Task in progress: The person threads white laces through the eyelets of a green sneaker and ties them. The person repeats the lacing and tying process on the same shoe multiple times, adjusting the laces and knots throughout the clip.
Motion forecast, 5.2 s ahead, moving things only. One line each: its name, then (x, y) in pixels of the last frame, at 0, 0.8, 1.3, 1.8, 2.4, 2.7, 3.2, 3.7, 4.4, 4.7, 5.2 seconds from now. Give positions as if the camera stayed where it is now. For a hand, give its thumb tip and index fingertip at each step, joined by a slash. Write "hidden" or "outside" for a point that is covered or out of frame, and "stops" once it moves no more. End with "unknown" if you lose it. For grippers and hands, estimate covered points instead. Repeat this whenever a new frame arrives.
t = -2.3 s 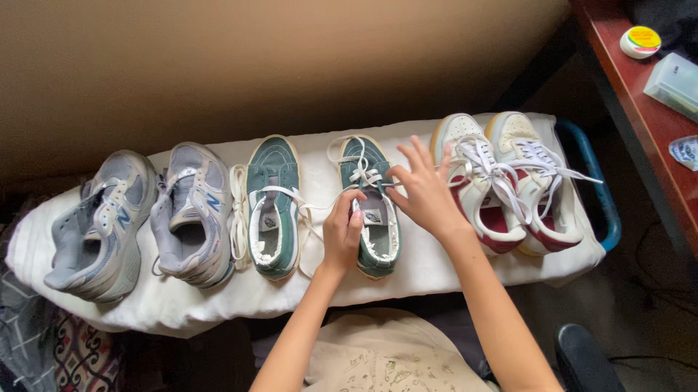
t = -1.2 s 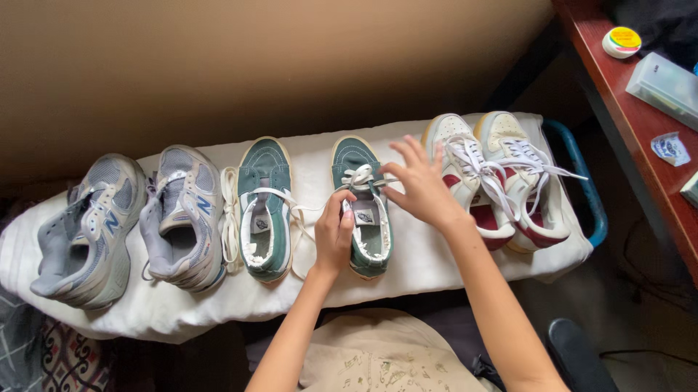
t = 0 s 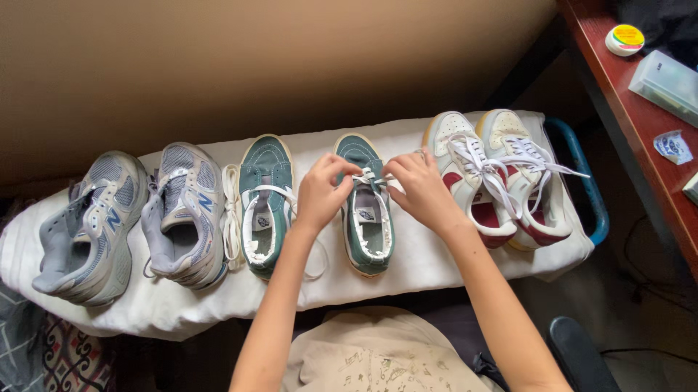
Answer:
left hand: (349, 179)/(357, 175) (354, 178)/(358, 177) (364, 183)/(362, 179) (366, 168)/(359, 177) (363, 187)/(367, 183) (366, 180)/(366, 179) (360, 162)/(357, 167) (352, 157)/(355, 165) (364, 182)/(366, 180) (368, 185)/(367, 182) (350, 167)/(352, 166)
right hand: (388, 190)/(386, 177) (389, 181)/(394, 179) (386, 182)/(388, 179) (382, 180)/(386, 181) (388, 188)/(385, 181) (386, 182)/(387, 178) (396, 182)/(389, 182) (406, 180)/(393, 180) (388, 181)/(389, 173) stops

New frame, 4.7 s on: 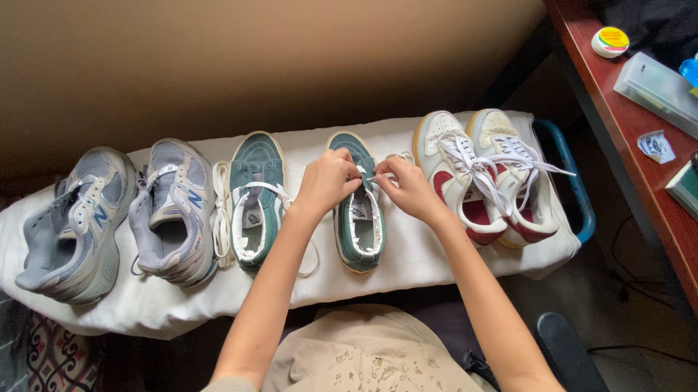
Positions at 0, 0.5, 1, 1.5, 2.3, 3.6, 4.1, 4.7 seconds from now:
white shoelace: (362, 173) (358, 173) (360, 173) (362, 171) (352, 174) (351, 176) (348, 175) (400, 185)
left hand: (358, 181)/(357, 179) (339, 163)/(342, 162) (353, 180)/(349, 178) (354, 172)/(350, 176) (338, 183)/(331, 188) (336, 186)/(324, 185) (322, 178)/(319, 194) (392, 180)/(396, 184)
right hand: (378, 177)/(380, 172) (380, 173)/(380, 177) (379, 189)/(373, 178) (369, 178)/(378, 179) (372, 180)/(378, 182) (374, 186)/(376, 171) (386, 173)/(375, 174) (405, 176)/(408, 186)

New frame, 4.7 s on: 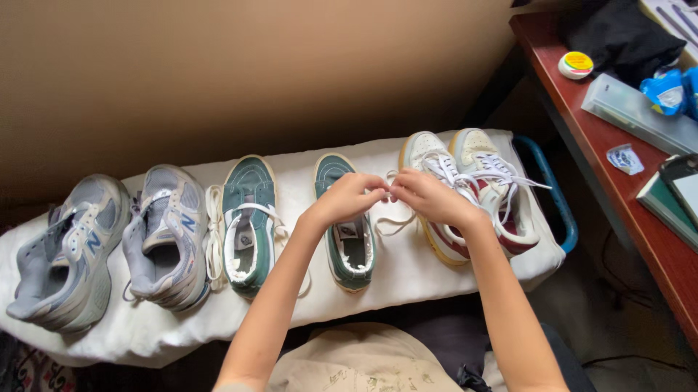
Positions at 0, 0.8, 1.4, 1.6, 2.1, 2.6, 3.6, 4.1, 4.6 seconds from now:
white shoelace: (388, 198) (404, 193) (404, 191) (386, 173) (396, 159) (425, 199) (342, 190) (336, 191) (334, 193)
left hand: (380, 193)/(384, 198) (403, 180)/(399, 198) (403, 181)/(392, 197) (345, 153)/(332, 173) (311, 123)/(302, 143) (501, 117)/(483, 124) (338, 209)/(321, 202) (323, 207)/(326, 200) (314, 203)/(325, 205)
right hand: (392, 190)/(396, 199) (415, 166)/(412, 188) (402, 194)/(404, 207) (449, 176)/(458, 197) (528, 189)/(519, 208) (435, 202)/(432, 208) (356, 184)/(358, 185) (339, 200)/(343, 195) (334, 202)/(340, 198)

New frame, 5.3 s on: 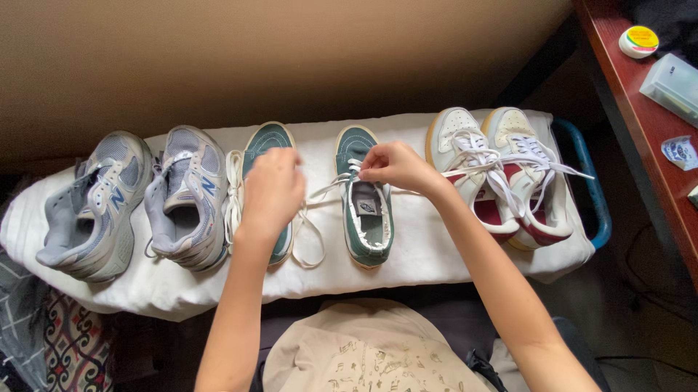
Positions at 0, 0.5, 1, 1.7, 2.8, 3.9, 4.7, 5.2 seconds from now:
white shoelace: (345, 177) (357, 173) (345, 182) (360, 168) stops
left hand: (295, 171)/(295, 166) (343, 179)/(337, 183) (217, 186)/(217, 189) (347, 173)/(340, 173) (346, 174)/(339, 178) (326, 179)/(323, 180) (345, 176)/(340, 176) (331, 176)/(327, 182)
right hand: (363, 176)/(365, 174) (370, 187)/(372, 184) (370, 175)/(380, 183) (370, 158)/(375, 167) (365, 178)/(377, 176) (365, 173)/(377, 166) (363, 171)/(367, 173) (373, 163)/(377, 164)

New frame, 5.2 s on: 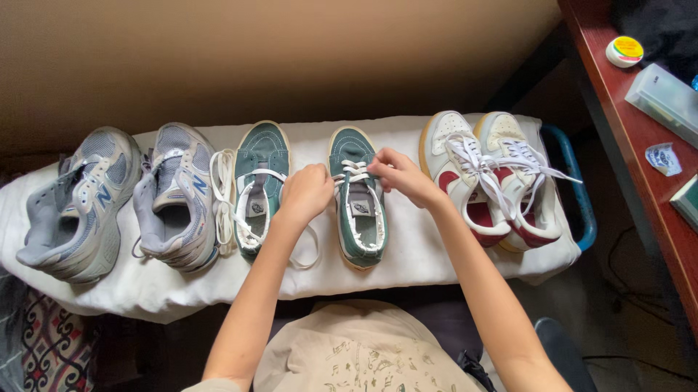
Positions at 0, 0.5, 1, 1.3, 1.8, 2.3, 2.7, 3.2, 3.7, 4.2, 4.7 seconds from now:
white shoelace: (354, 171) (357, 167) (358, 170) (357, 171) (354, 170) (355, 176) (329, 189) (337, 175) (325, 159) (313, 146) (296, 138)
left hand: (329, 180)/(324, 186) (341, 176)/(334, 183) (345, 186)/(337, 181) (341, 180)/(332, 185) (325, 182)/(322, 192) (337, 173)/(334, 179) (333, 181)/(324, 193) (313, 160)/(307, 177) (290, 154)/(287, 168) (246, 148)/(246, 159) (245, 136)/(245, 153)
right hand: (371, 168)/(375, 169) (372, 177)/(382, 175) (380, 188)/(382, 184) (373, 187)/(384, 187) (371, 181)/(382, 185) (370, 175)/(380, 176) (340, 189)/(332, 178) (362, 159)/(349, 157) (357, 141)/(349, 143) (361, 136)/(356, 148) (333, 132)/(338, 150)

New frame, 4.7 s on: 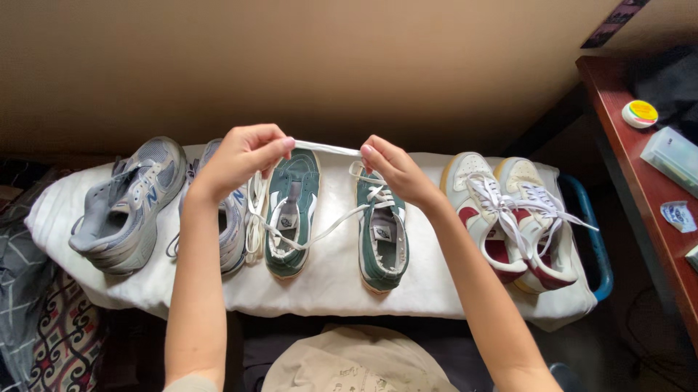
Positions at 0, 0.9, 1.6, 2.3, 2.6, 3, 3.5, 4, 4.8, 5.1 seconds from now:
white shoelace: (333, 150) (348, 145) (386, 189) (399, 189) (400, 191) (395, 192) (386, 194) stops
left hand: (290, 143)/(287, 159) (295, 140)/(295, 156) (384, 171)/(386, 167) (394, 199)/(400, 178) (392, 199)/(395, 179) (397, 203)/(393, 187) (382, 210)/(380, 191) (383, 221)/(373, 210) stops
right hand: (366, 149)/(368, 166) (377, 138)/(376, 151) (387, 215)/(404, 203) (415, 212)/(411, 212) (415, 211)/(412, 210) (419, 206)/(407, 205) (425, 200)/(421, 199) (404, 209)/(410, 205) (462, 191)/(466, 192) (405, 208)/(410, 206)

